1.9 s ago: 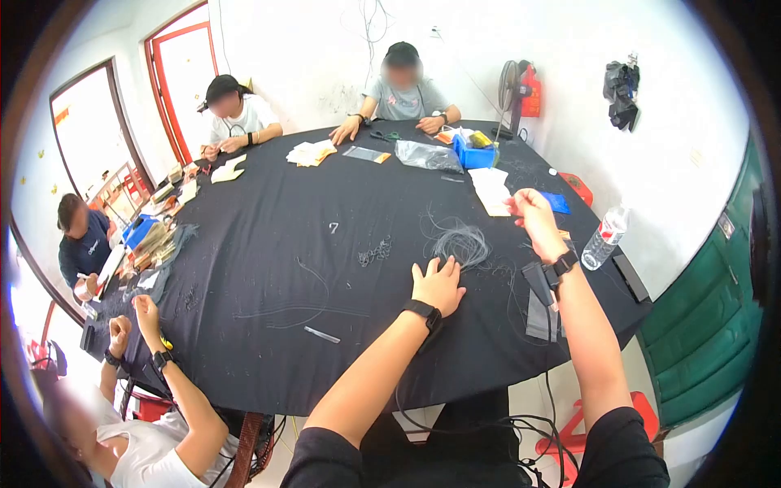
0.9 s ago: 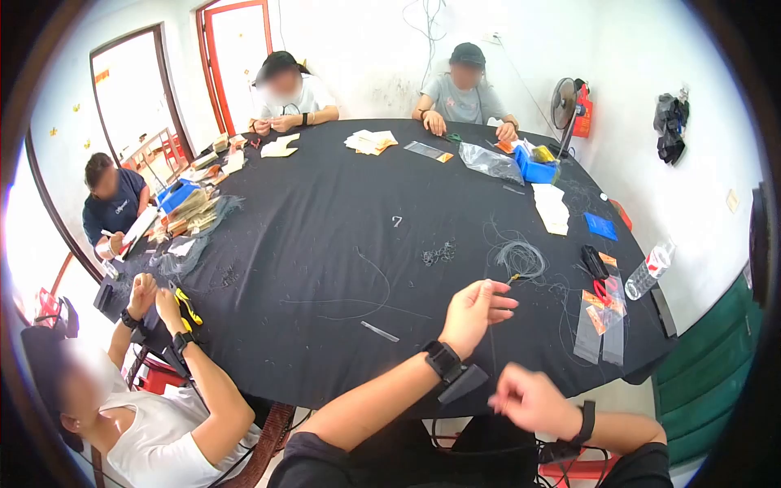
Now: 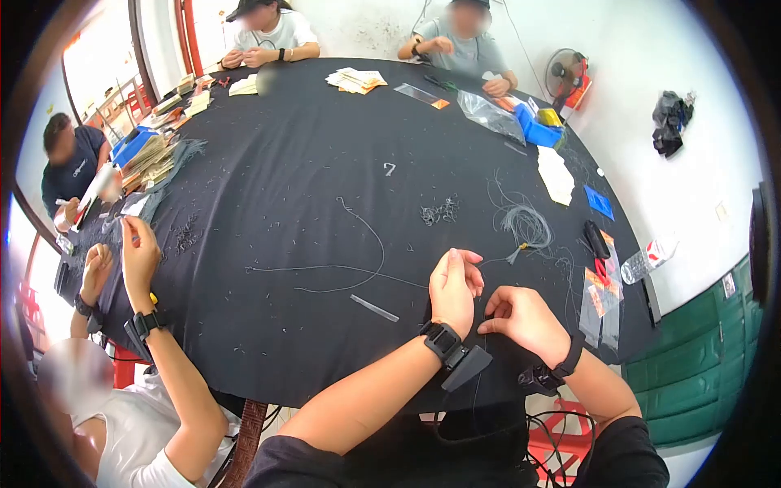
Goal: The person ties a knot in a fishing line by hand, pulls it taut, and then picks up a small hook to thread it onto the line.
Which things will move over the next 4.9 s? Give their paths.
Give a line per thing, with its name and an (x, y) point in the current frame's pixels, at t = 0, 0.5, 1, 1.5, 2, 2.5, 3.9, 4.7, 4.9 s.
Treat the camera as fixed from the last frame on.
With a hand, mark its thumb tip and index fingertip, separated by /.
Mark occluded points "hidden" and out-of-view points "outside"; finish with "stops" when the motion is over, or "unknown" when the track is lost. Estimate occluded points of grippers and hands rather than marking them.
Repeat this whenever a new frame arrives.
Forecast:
single strand of thin fishing line: (483, 348) (505, 312) (487, 326) (476, 347) (477, 362) (485, 365) (486, 356) (484, 348) (485, 347)
small dark fishing hook: hidden hidden hidden (446, 220) (503, 253) (510, 270) (508, 269) (515, 279) (516, 275)
left hand: (451, 249)/(477, 259) (498, 263)/(508, 258) (495, 258)/(501, 255) (493, 253)/(502, 252) (494, 254)/(493, 247) (504, 275)/(503, 269) (501, 269)/(500, 271) (508, 285)/(511, 289) (508, 277)/(514, 285)
right hand: (483, 330)/(492, 317) (507, 273)/(510, 274) (481, 215)/(482, 214) (448, 221)/(452, 218) (504, 263)/(504, 275) (513, 270)/(512, 281) (514, 262)/(517, 265) stops

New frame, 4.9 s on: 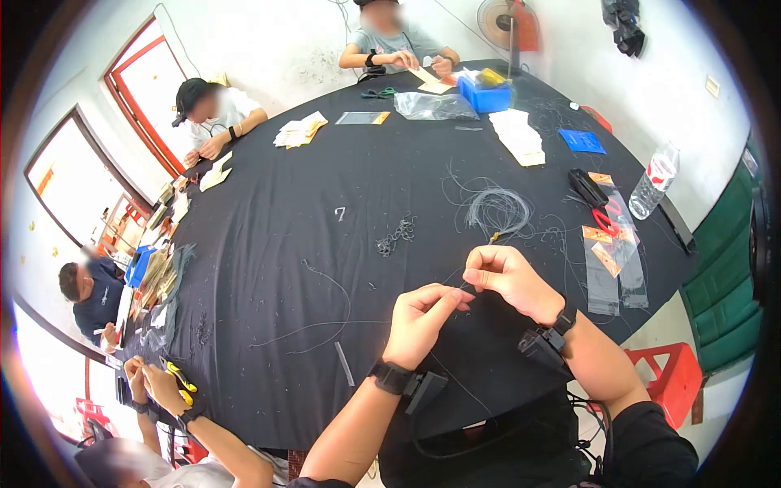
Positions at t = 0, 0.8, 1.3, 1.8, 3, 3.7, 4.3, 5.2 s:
single strand of thin fishing line: (449, 372) (452, 375) (450, 371) (450, 370) (450, 369) (462, 278) (453, 277) (455, 274)
right hand: (465, 274)/(469, 280) (465, 286)/(468, 285) (466, 277)/(469, 278) (464, 284)/(467, 284) (464, 279)/(466, 278) (476, 263)/(474, 260) (463, 282)/(466, 282) (466, 278)/(470, 276)

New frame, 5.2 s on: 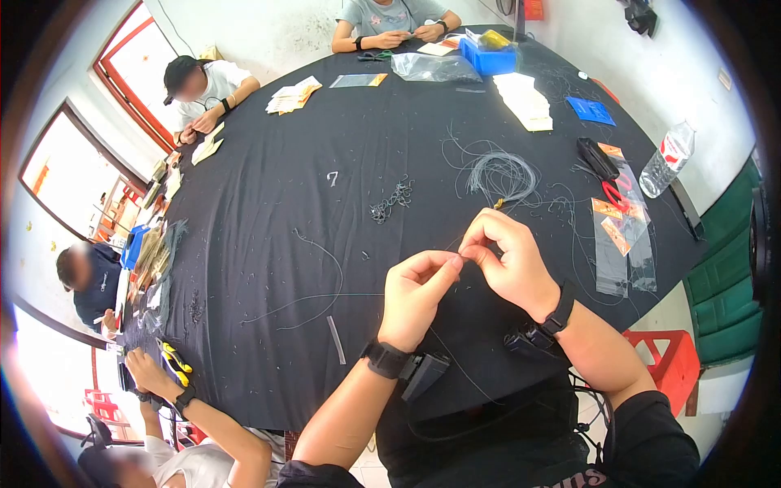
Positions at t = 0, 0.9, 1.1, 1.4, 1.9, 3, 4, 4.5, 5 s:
small dark fishing hook: hidden hidden hidden (456, 254) (460, 256) hidden hidden hidden (439, 246)
left hand: (458, 259)/(463, 257) (457, 259)/(461, 259) (456, 260)/(460, 260) (451, 259)/(455, 260) (452, 262)/(458, 265) (454, 258)/(459, 259) (457, 259)/(460, 261) (458, 261)/(460, 261) (431, 248)/(436, 248)
right hand: (467, 249)/(471, 247) (466, 250)/(472, 247) (466, 250)/(471, 247) (463, 248)/(467, 239) (469, 248)/(475, 244) (465, 252)/(474, 248) (465, 253)/(474, 251) (464, 254)/(473, 251) (449, 296)/(445, 292)

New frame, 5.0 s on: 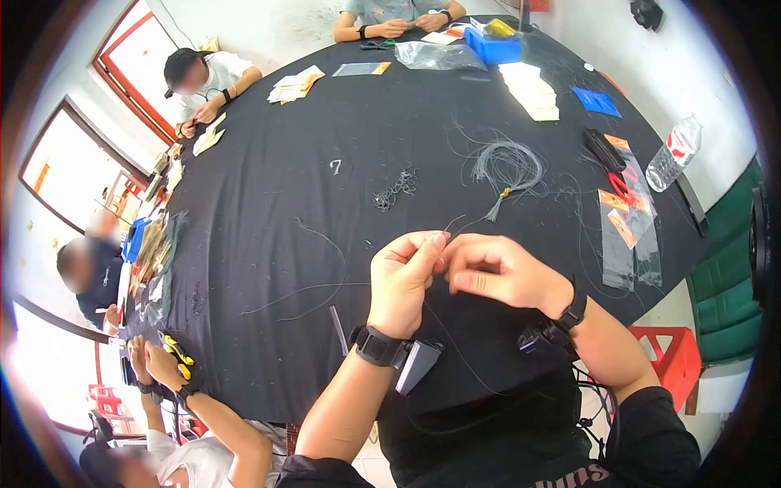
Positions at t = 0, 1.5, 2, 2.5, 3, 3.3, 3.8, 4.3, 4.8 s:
single strand of thin fishing line: (459, 224) (476, 251) (473, 250) (471, 247) (464, 247) (459, 236) (460, 239) (460, 241) (467, 248)
small dark fishing hook: (445, 234) (461, 260) (462, 257) (457, 253) (450, 244) (449, 239) (451, 242) (454, 246) (463, 253)
left hand: (437, 237)/(442, 236) (455, 263)/(454, 261) (453, 267)/(452, 263) (450, 262)/(448, 259) (443, 251)/(440, 250) (441, 247)/(439, 243) (444, 250)/(444, 248) (447, 252)/(447, 249) (452, 261)/(452, 257)
right hand: (456, 286)/(451, 282) (525, 235)/(546, 260) (501, 257)/(527, 279) (498, 262)/(517, 287) (490, 254)/(499, 283) (482, 238)/(478, 242) (475, 248)/(473, 247) (474, 245)/(472, 251) (479, 245)/(484, 241)

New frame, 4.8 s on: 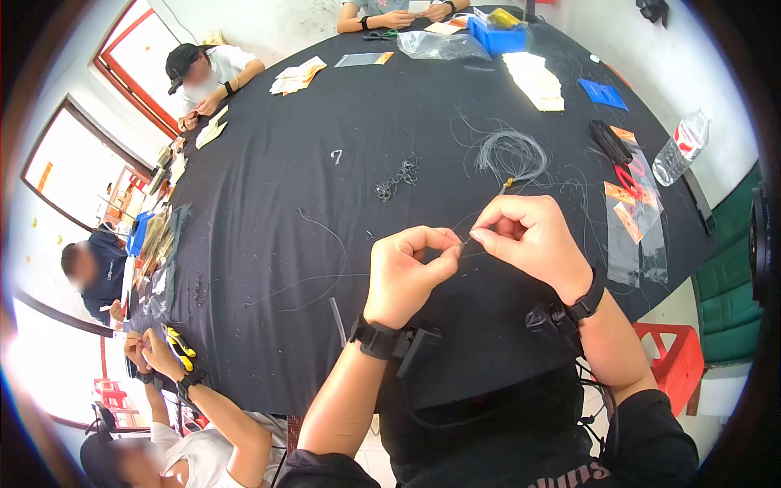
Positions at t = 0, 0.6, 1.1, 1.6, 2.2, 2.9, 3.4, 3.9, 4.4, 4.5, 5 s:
small dark fishing hook: (464, 244) (472, 255) (457, 241) (451, 235) (461, 242) (464, 245) (460, 239) (467, 243) (467, 243) (467, 243) (456, 237)
left hand: (453, 252)/(452, 248) (462, 261)/(462, 256) (446, 244)/(447, 241) (438, 239)/(436, 232) (453, 244)/(453, 243) (451, 248)/(451, 244) (445, 245)/(445, 242) (448, 254)/(451, 247) (449, 254)/(450, 248) (449, 253)/(450, 249) (441, 245)/(441, 243)
right hand: (479, 236)/(485, 232) (485, 244)/(489, 240) (467, 238)/(464, 245) (471, 241)/(473, 240) (481, 228)/(484, 226) (479, 235)/(483, 234) (481, 224)/(482, 226) (482, 223)/(484, 222) (482, 228)/(483, 225) stops

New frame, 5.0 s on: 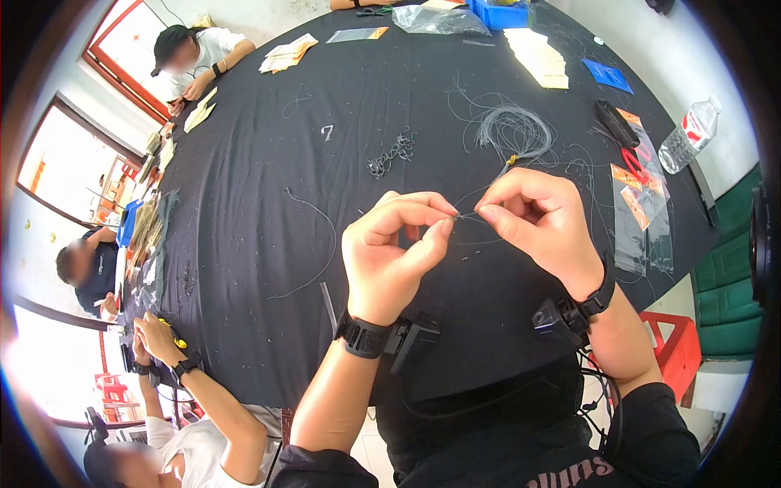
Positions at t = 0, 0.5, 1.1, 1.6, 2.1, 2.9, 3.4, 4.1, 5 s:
single strand of thin fishing line: (467, 215) (467, 213) (468, 213) (471, 212) (476, 216) (488, 225) (458, 211) (460, 208) (479, 219)
small dark fishing hook: (458, 217) (449, 210) (459, 216) (453, 213) (462, 220) (477, 242) (450, 214) (453, 216) (486, 238)
left hand: (441, 226)/(441, 223) (436, 217)/(437, 213) (447, 226)/(447, 218) (441, 219)/(442, 216) (446, 229)/(448, 225) (468, 245)/(467, 242) (439, 219)/(441, 217) (440, 224)/(440, 218) (468, 247)/(471, 242)
right hand: (485, 214)/(488, 209) (482, 229)/(480, 203) (485, 213)/(488, 206) (494, 212)/(494, 183) (501, 210)/(498, 179) (500, 204)/(501, 175) (475, 226)/(469, 214) (479, 231)/(470, 221) (496, 218)/(491, 214)

